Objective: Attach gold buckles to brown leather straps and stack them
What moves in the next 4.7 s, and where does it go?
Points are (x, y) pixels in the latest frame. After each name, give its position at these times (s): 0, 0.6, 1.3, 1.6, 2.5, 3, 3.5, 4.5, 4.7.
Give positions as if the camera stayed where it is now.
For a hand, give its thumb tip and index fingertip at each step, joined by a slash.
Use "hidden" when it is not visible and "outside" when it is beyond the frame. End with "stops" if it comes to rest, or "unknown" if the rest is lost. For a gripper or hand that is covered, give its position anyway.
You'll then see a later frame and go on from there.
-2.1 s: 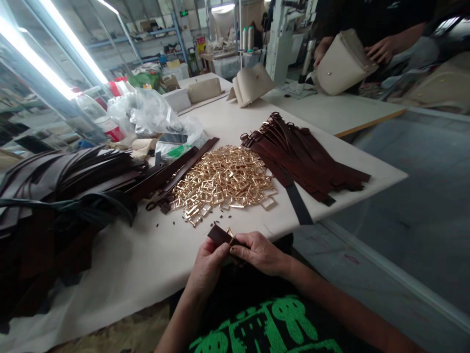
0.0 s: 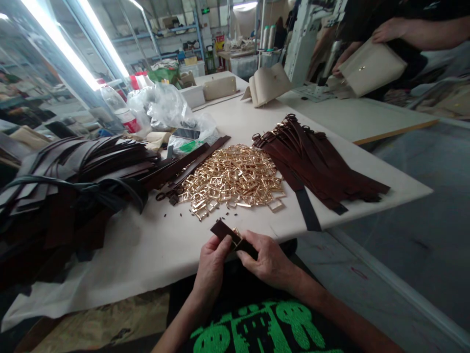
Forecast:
brown leather strap: (245, 246) (240, 240) (230, 255) (234, 270) (214, 188) (224, 183) (220, 188) (223, 186) (223, 185)
gold buckle: (237, 238) (234, 240) (237, 250) (241, 267) (218, 227) (229, 217) (229, 228) stops
small leather keeper loop: hidden hidden hidden hidden (156, 194) (156, 194) (168, 196) (217, 220) (219, 218)
left hand: (231, 235)/(235, 232) (202, 232)/(223, 228) (237, 267)/(240, 246) (236, 272)/(238, 268) (225, 227)/(228, 231) (185, 208)/(187, 207) (171, 199)/(170, 201) (213, 221)/(214, 222) (212, 220)/(213, 216)
right hand: (240, 250)/(239, 251) (231, 240)/(239, 252) unknown

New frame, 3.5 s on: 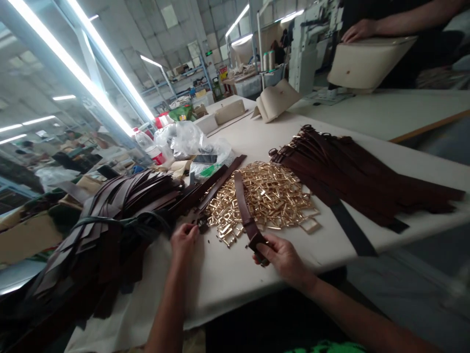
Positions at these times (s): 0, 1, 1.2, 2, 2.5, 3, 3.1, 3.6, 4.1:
small leather keeper loop: (195, 225) (249, 251) (249, 249) (254, 244) (258, 242) (254, 243) (254, 243) (259, 251) (262, 242)
left hand: (197, 226)/(196, 228) (242, 250)/(244, 250) (241, 249)/(241, 244) (243, 246)/(240, 239) (250, 243)/(247, 238) (243, 243)/(242, 239) (243, 244)/(242, 240) (254, 252)/(251, 249) (255, 252)/(247, 243)
right hand: (257, 243)/(254, 247) (255, 242)/(257, 250) (255, 244)/(257, 250) (251, 248)/(256, 256) (253, 250)/(256, 257) (252, 251)/(257, 257) (253, 251)/(257, 257) (257, 259)/(259, 259) (258, 243)/(258, 252)

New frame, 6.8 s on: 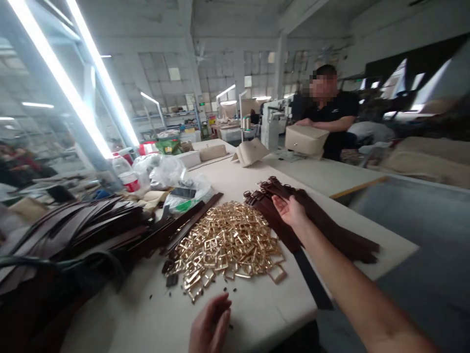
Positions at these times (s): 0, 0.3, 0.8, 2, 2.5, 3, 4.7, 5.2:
brown leather strap: hidden (188, 221) (194, 217) (217, 236) (228, 221) (220, 278) hidden hidden
brown leather strap: hidden hidden (191, 221) (203, 257) (154, 258) (146, 279) stops
right hand: (291, 197)/(280, 192) (282, 205)/(275, 204) (276, 259)/(270, 258) (216, 236)/(217, 241) (241, 231)/(233, 229) (281, 343)/(275, 350) unknown

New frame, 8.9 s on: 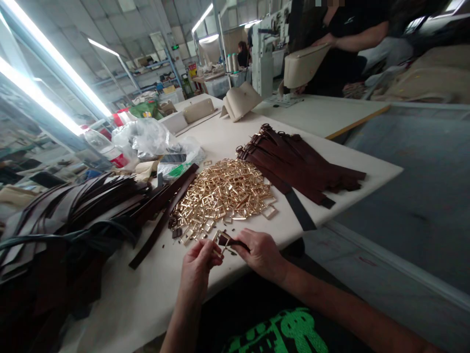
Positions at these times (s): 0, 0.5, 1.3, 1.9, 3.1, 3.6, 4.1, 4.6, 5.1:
brown leather strap: (238, 244) (244, 249) (241, 245) (242, 244) (224, 255) (231, 260) (231, 260) (231, 260) (233, 256)
gold buckle: (222, 244) (235, 247) (182, 245) (180, 246) (180, 246) (180, 246) (180, 246) (181, 244) (186, 242)
small leather keeper loop: hidden hidden hidden (164, 224) (219, 251) hidden hidden hidden hidden
left hand: (214, 240)/(214, 250) (232, 246)/(232, 246) (186, 239)/(186, 239) (163, 219)/(164, 223) (219, 246)/(220, 252) (241, 265)/(241, 257) (191, 256)/(190, 251) (179, 248)/(183, 254) (186, 245)/(185, 245)
right hand: (233, 245)/(236, 248) (238, 249)/(240, 252) (239, 247)/(241, 251) (240, 247)/(240, 249) (227, 255)/(230, 261) (231, 256)/(227, 240) (234, 263)/(243, 272) (234, 262)/(241, 270) (235, 257)/(241, 268)

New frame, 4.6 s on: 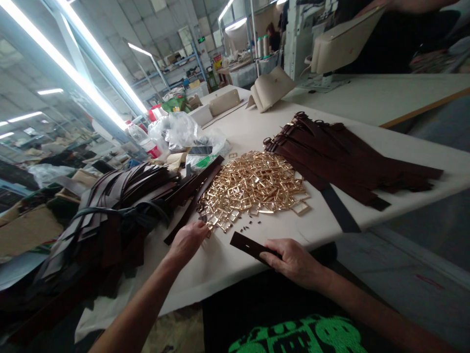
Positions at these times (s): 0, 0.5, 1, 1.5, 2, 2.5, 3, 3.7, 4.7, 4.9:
brown leather strap: (258, 251) (260, 248) (256, 249) (262, 248) (262, 247) (270, 247) (278, 258) (277, 288) (233, 197) (232, 197)
gold buckle: (208, 229) (213, 228) (241, 240) (259, 247) (259, 248) (260, 246) (265, 261) (267, 287) (244, 235) (244, 232)
left hand: (207, 233)/(210, 240) (214, 231)/(213, 231) (239, 239)/(233, 242) (253, 244)/(242, 228) (250, 241)/(243, 232) (230, 240)/(250, 235) (269, 273)/(274, 239) (268, 284)/(266, 263) (249, 239)/(249, 234) (249, 236)/(252, 232)
right hand: (262, 253)/(269, 262) (263, 249)/(268, 260) (259, 250)/(262, 260) (261, 246)/(265, 259) (259, 250)/(268, 261) (262, 245)/(272, 259) (264, 259)/(266, 266) (275, 270)/(283, 276) (241, 239)/(242, 239) (240, 233)/(242, 236)

